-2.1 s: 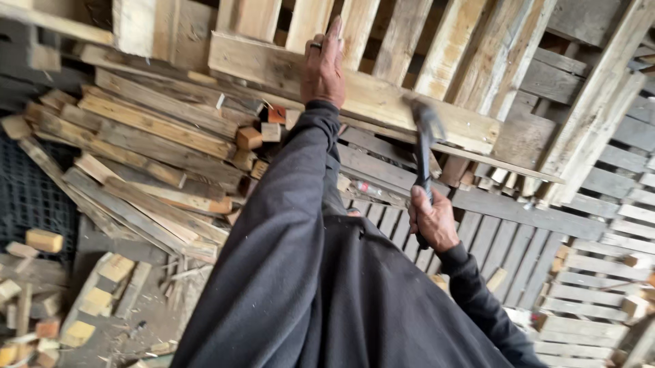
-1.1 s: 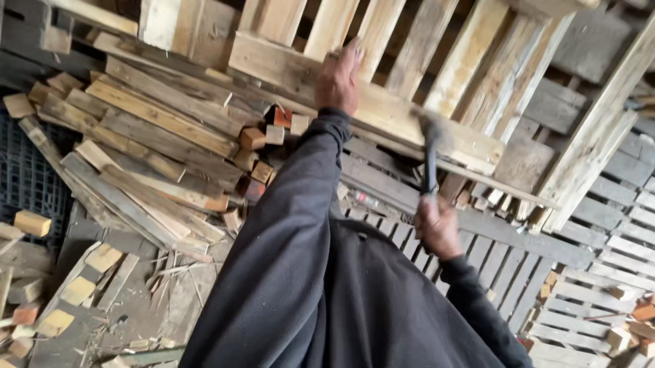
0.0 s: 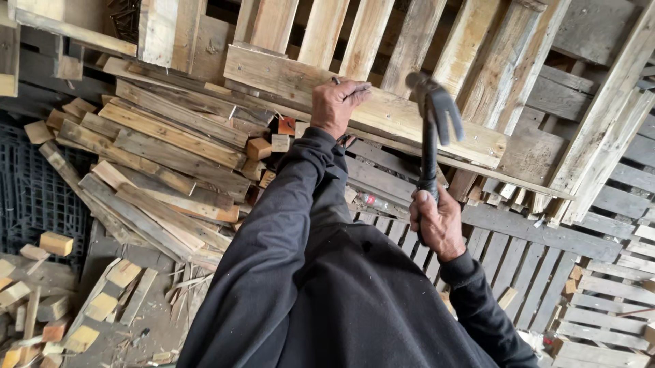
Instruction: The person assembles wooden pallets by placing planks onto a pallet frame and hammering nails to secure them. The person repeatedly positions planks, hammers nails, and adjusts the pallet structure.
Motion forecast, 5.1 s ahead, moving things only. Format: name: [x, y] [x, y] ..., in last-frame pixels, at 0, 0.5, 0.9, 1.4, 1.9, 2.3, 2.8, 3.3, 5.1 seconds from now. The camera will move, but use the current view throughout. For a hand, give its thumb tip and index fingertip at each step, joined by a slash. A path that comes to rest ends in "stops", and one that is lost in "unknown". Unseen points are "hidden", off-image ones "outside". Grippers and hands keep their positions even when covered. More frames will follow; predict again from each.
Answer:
black-handled claw hammer: [430, 158] [562, 140] [484, 95] [518, 89] [551, 80] [409, 154] [384, 85] outside outside
slatted wooden pallet with blocks: [404, 46] [404, 46] [404, 46] [404, 46] [404, 46] [404, 46] [404, 46] outside outside
left hand: [368, 92]/[366, 83] [339, 56]/[345, 39] [322, 37]/[320, 37] [315, 27]/[312, 45] [316, 32]/[318, 48] [330, 44]/[327, 53] [329, 56]/[328, 49] [320, 133]/[327, 142] unknown
right hand: [423, 194]/[417, 200] [481, 202]/[460, 181] [466, 154]/[452, 162] [495, 156]/[482, 160] [507, 137]/[487, 153] [414, 181]/[418, 198] [399, 142]/[414, 139] outside outside

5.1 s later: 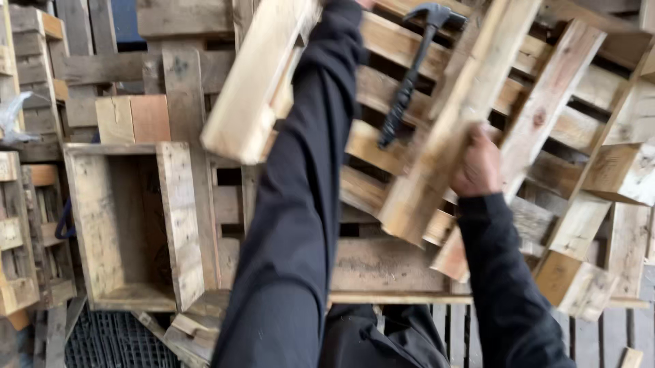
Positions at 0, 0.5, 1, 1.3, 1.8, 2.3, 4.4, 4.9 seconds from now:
black-handled claw hammer: [414, 72] [414, 72] [414, 72] [414, 72] [414, 72] [414, 72] hidden [438, 341]
slatted wooden pallet with blocks: [450, 118] [379, 75] [353, 88] [362, 71] [352, 112] [370, 123] [378, 197] [380, 262]
right hand: [469, 128]/[458, 126] [477, 81]/[470, 81] unknown

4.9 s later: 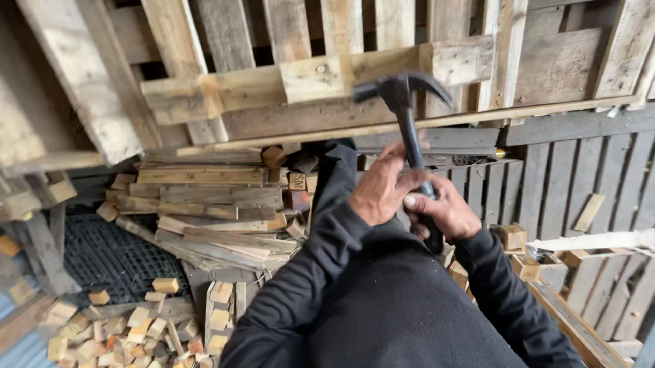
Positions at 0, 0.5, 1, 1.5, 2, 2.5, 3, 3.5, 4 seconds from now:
black-handled claw hammer: [411, 148] [513, 147] [440, 144] [386, 130] [421, 115] [414, 150] [418, 133] [442, 134] [432, 124]
left hand: [421, 167]/[413, 164] [307, 24]/outside [306, 28]/[287, 8] [303, 23]/[288, 9] [310, 23]/[304, 23] [310, 18]/[303, 22] [315, 23]/[309, 30] stops
right hand: [408, 193]/[403, 182] [432, 168]/[421, 169] [395, 155]/[402, 151] [385, 161]/[399, 159] [433, 149]/[450, 143] [425, 168]/[441, 157] [414, 153]/[424, 155] [447, 152]/[468, 145] [423, 143]/[430, 151]

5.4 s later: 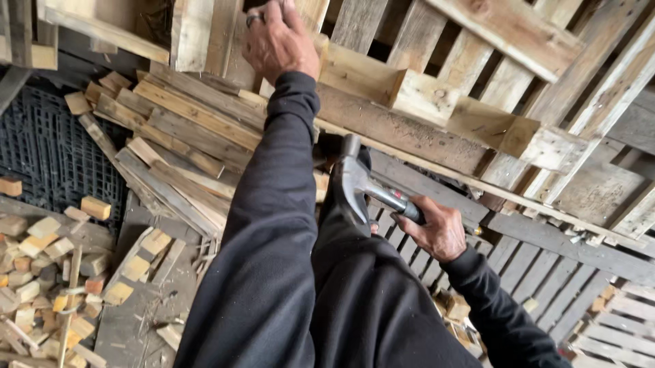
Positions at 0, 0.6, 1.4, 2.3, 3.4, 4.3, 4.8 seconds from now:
black-handled claw hammer: [384, 194] [379, 216] [379, 154] [369, 204] [506, 90] [463, 109] outside
reddish knotted wooden plank: [486, 20] [486, 20] [486, 20] [486, 20] [486, 20] [486, 20] outside
left hand: [286, 6]/outside [297, 10]/[281, 3] [299, 9]/[289, 5] [294, 9]/outside [297, 8]/[289, 3] [289, 5]/outside [287, 10]/[284, 4]
right hand: [401, 221]/[413, 206] [385, 209]/[399, 193] [361, 183]/[365, 186] [373, 196]/[389, 180] [431, 138]/[404, 138] [450, 143]/[454, 147] [470, 73]/[492, 20]

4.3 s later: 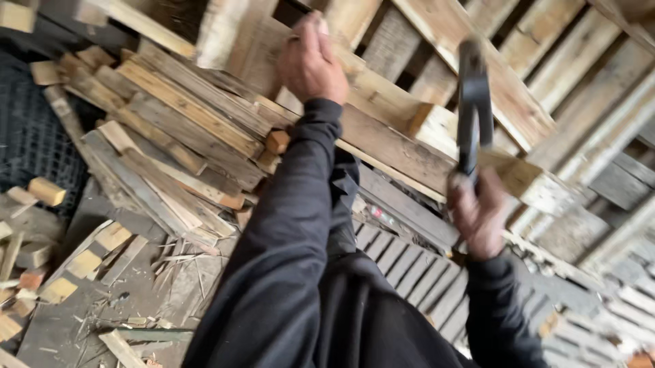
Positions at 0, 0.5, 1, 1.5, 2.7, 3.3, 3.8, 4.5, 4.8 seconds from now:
black-handled claw hammer: [469, 148] [599, 44] stops
reddish knotted wooden plank: [461, 51] [453, 22] [527, 32] [461, 140] [428, 141] [421, 119] stops
left hand: [321, 26]/[314, 12] [320, 31]/[316, 24] [424, 56]/[397, 24] [438, 170]/[473, 123] [404, 164]/[432, 113] [324, 92]/[315, 69] [214, 0]/outside outside outside
right hand: [458, 180]/[458, 182] [473, 114]/[499, 70] [517, 155]/[511, 126] [485, 241]/[481, 225] [524, 214]/[522, 206] [384, 162]/[379, 151] [338, 53]/[330, 44] [315, 62]/[306, 53] outside

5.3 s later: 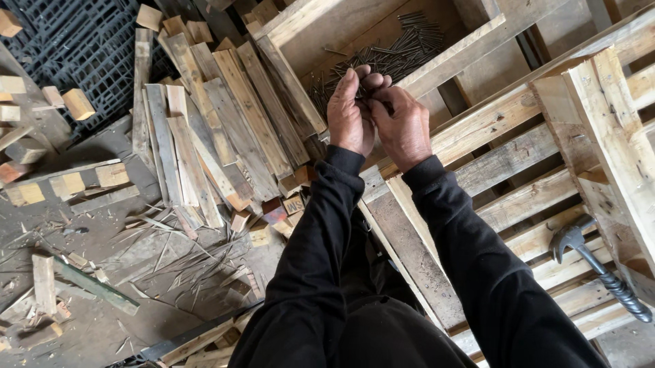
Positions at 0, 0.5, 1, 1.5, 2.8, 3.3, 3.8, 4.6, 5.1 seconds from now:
black-handled claw hammer: [599, 268] [599, 268] [599, 268] [599, 268] [524, 259] outside outside outside outside
reddish knotted wooden plank: [450, 256] [450, 256] [450, 256] [450, 256] [432, 278] [442, 285] [453, 284] [448, 291] [448, 291]
handful of metal nails: [365, 95] [341, 89] [338, 90] [416, 130] [485, 340] [486, 347] [499, 332] [490, 345] [482, 352]
left hand: [347, 72]/[363, 71] [320, 63]/[333, 68] [322, 64]/[337, 69] [392, 107]/[417, 119] [492, 349]/[483, 341] [496, 355]/[490, 346] [507, 342]/[499, 332] [493, 359]/[490, 350] [484, 361]/[485, 355]
right hand: [373, 102]/[379, 96] [380, 53]/[380, 49] [373, 64]/[381, 59] [423, 153]/[427, 145] [531, 298]/[550, 290] outside outside outside outside

